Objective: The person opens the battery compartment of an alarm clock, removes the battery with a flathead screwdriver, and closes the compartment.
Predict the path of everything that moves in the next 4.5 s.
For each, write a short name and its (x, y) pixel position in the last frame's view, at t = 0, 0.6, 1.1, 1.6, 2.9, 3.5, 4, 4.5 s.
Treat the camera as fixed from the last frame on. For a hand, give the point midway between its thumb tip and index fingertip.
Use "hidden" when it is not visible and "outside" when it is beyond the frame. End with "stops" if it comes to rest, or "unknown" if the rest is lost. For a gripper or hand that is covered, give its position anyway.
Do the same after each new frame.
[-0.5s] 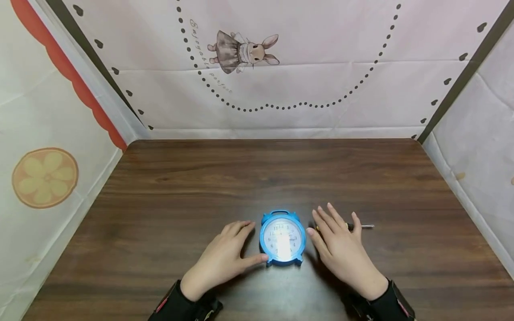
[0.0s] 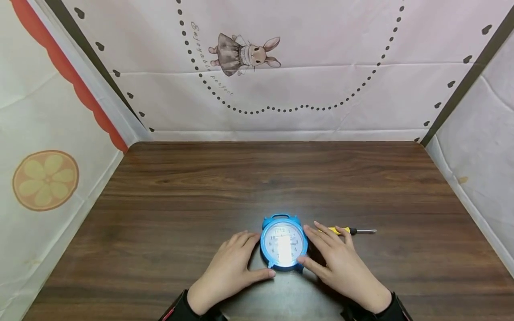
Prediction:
left hand: (258, 251) (260, 249) (260, 245) (261, 248) (261, 243) (264, 240) (264, 241) (259, 241)
right hand: (289, 242) (287, 248) (284, 248) (288, 254) (294, 254) (300, 254) (299, 241) (283, 247)

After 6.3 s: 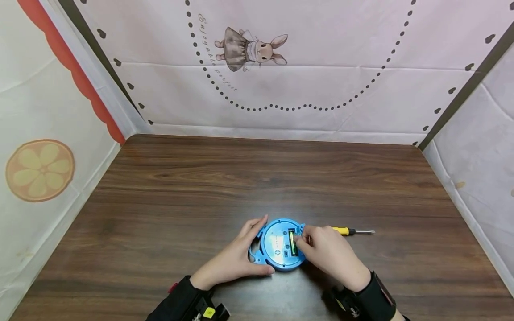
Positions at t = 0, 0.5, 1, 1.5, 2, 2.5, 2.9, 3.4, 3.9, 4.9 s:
yellow-handled screwdriver: (345, 231) (345, 231) (345, 231) (345, 231) (345, 231) (344, 233) (333, 210) (302, 203) stops
blue battery cover: (300, 238) (300, 236) (346, 200) (351, 208) (351, 211) stops
right hand: (291, 244) (295, 238) (335, 203) (340, 211) (330, 211) (321, 236) (317, 210) (292, 193) (281, 195) (281, 192)

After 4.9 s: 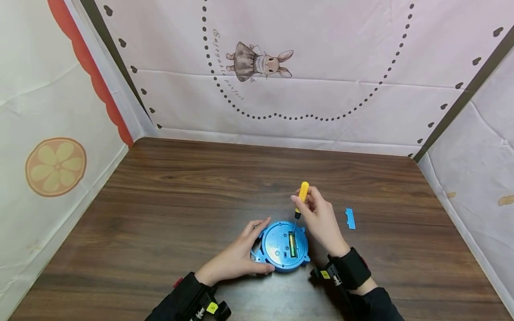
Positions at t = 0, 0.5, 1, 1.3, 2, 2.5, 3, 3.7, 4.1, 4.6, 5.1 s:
yellow-handled screwdriver: (300, 206) (300, 204) (301, 206) (302, 205) (305, 217) (326, 213) (349, 209) (349, 222) (348, 231) (346, 236) (346, 241)
right hand: (285, 194) (285, 191) (286, 191) (287, 189) (289, 199) (312, 196) (338, 201) (335, 221) (333, 235) (332, 242) (334, 244)

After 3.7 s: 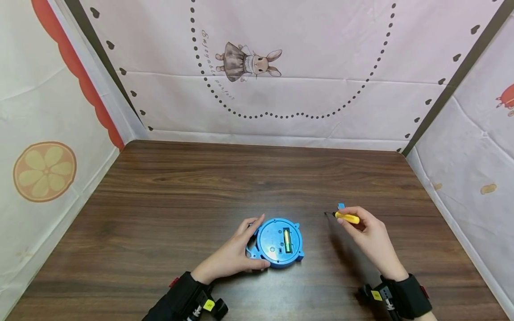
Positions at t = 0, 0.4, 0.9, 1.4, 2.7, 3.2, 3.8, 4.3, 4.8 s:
blue alarm clock: (279, 243) (280, 242) hidden hidden hidden (279, 242) (282, 243) (284, 252) (284, 252)
yellow-handled screwdriver: (341, 216) (340, 225) (338, 230) (338, 235) stops
right hand: (327, 216) (325, 230) (325, 237) (326, 239) (327, 233) (288, 265) (295, 251) (288, 236) (283, 231)

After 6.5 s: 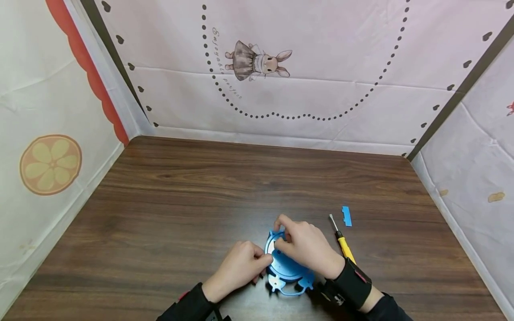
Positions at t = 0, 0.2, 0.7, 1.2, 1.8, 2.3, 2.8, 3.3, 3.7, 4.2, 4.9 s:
green and gold battery: hidden hidden (292, 237) (307, 233) (324, 207) (326, 207) (328, 204) stops
right hand: (268, 236) (269, 238) (276, 239) (290, 234) (319, 205) (319, 205) (320, 205) (318, 206) (317, 206) (324, 202) (339, 223)

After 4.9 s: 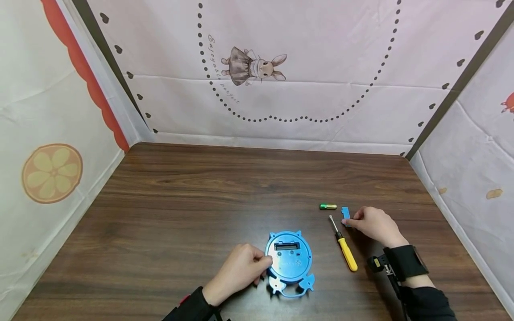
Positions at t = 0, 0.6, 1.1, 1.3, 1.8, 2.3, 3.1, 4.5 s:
blue battery cover: (346, 216) (348, 213) (330, 209) (311, 219) (290, 239) stops
left hand: (255, 267) (255, 267) (254, 260) (258, 243) (269, 233) stops
right hand: (338, 224) (343, 222) (324, 214) (306, 222) (286, 238) stops

